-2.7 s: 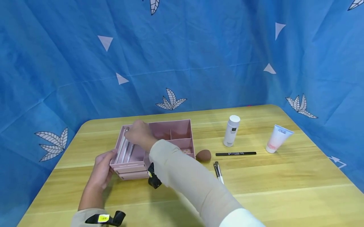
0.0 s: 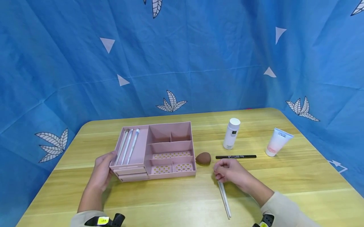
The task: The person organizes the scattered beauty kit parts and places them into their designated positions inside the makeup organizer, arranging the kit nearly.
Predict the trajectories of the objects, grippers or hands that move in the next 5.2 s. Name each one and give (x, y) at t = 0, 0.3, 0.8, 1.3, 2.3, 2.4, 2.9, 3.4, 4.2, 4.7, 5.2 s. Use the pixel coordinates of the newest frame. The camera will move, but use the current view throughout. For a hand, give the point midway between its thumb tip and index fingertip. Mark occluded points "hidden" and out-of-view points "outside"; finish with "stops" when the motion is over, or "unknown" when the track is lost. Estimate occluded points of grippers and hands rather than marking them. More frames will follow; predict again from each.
white makeup brush with dark bristles: (225, 195) (225, 195) (223, 191) (224, 190) (227, 190) (227, 190) (228, 189) (225, 185) (214, 177) (202, 170) (192, 164)
right hand: (214, 168) (219, 172) (219, 176) (220, 178) (222, 177) (222, 177) (223, 177) (221, 173) (211, 163) (201, 157) (191, 149)

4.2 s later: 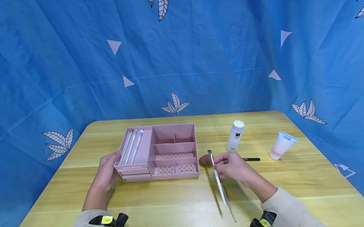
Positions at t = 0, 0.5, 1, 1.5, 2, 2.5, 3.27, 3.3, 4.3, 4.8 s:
white makeup brush with dark bristles: (218, 178) (206, 171) (195, 165) (175, 152) (152, 142) (136, 142) (133, 145) stops
right hand: (214, 164) (205, 159) (195, 151) (175, 141) (153, 132) (139, 132) (139, 135) (139, 136) (137, 138) (141, 137)

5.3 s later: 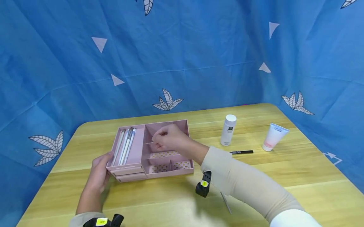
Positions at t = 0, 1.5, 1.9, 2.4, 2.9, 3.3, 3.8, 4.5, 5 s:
thin pale pink makeup brush: (222, 195) (222, 195) (222, 195) (221, 192) (222, 193) (223, 193) (223, 195) (211, 195) (201, 185)
right hand: (155, 140) (208, 161) (213, 169) (214, 176) (213, 177) (214, 177) (213, 177) (203, 174) (195, 164)

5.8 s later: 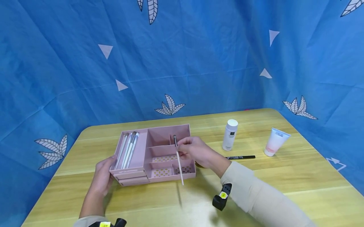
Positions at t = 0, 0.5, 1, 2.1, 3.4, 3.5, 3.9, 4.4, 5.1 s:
thin pale pink makeup brush: (179, 160) (162, 151) (149, 147) (140, 145) (135, 150) stops
right hand: (178, 147) (162, 140) (150, 136) (143, 136) (144, 136) (143, 135) (153, 135) (173, 137) (194, 140)

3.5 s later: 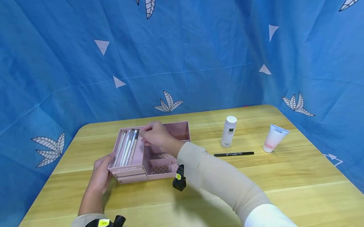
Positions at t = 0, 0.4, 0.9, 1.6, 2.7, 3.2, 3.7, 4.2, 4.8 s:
brown makeup sponge: hidden hidden (202, 158) (202, 158) (202, 158) (202, 156) (202, 155) (202, 154) (201, 150)
right hand: (142, 133) (152, 133) (171, 134) (193, 137) (206, 149) (206, 153) (206, 153) (205, 152) (205, 148)

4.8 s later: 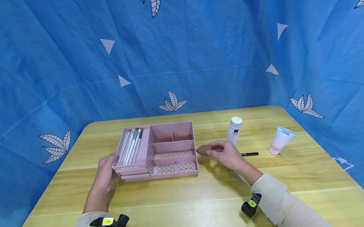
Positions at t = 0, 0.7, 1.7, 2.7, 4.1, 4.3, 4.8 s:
brown makeup sponge: (205, 151) (204, 146) (175, 157) (164, 165) (166, 167) stops
right hand: (209, 149) (209, 144) (181, 155) (168, 163) (168, 165) (168, 165) (173, 165)

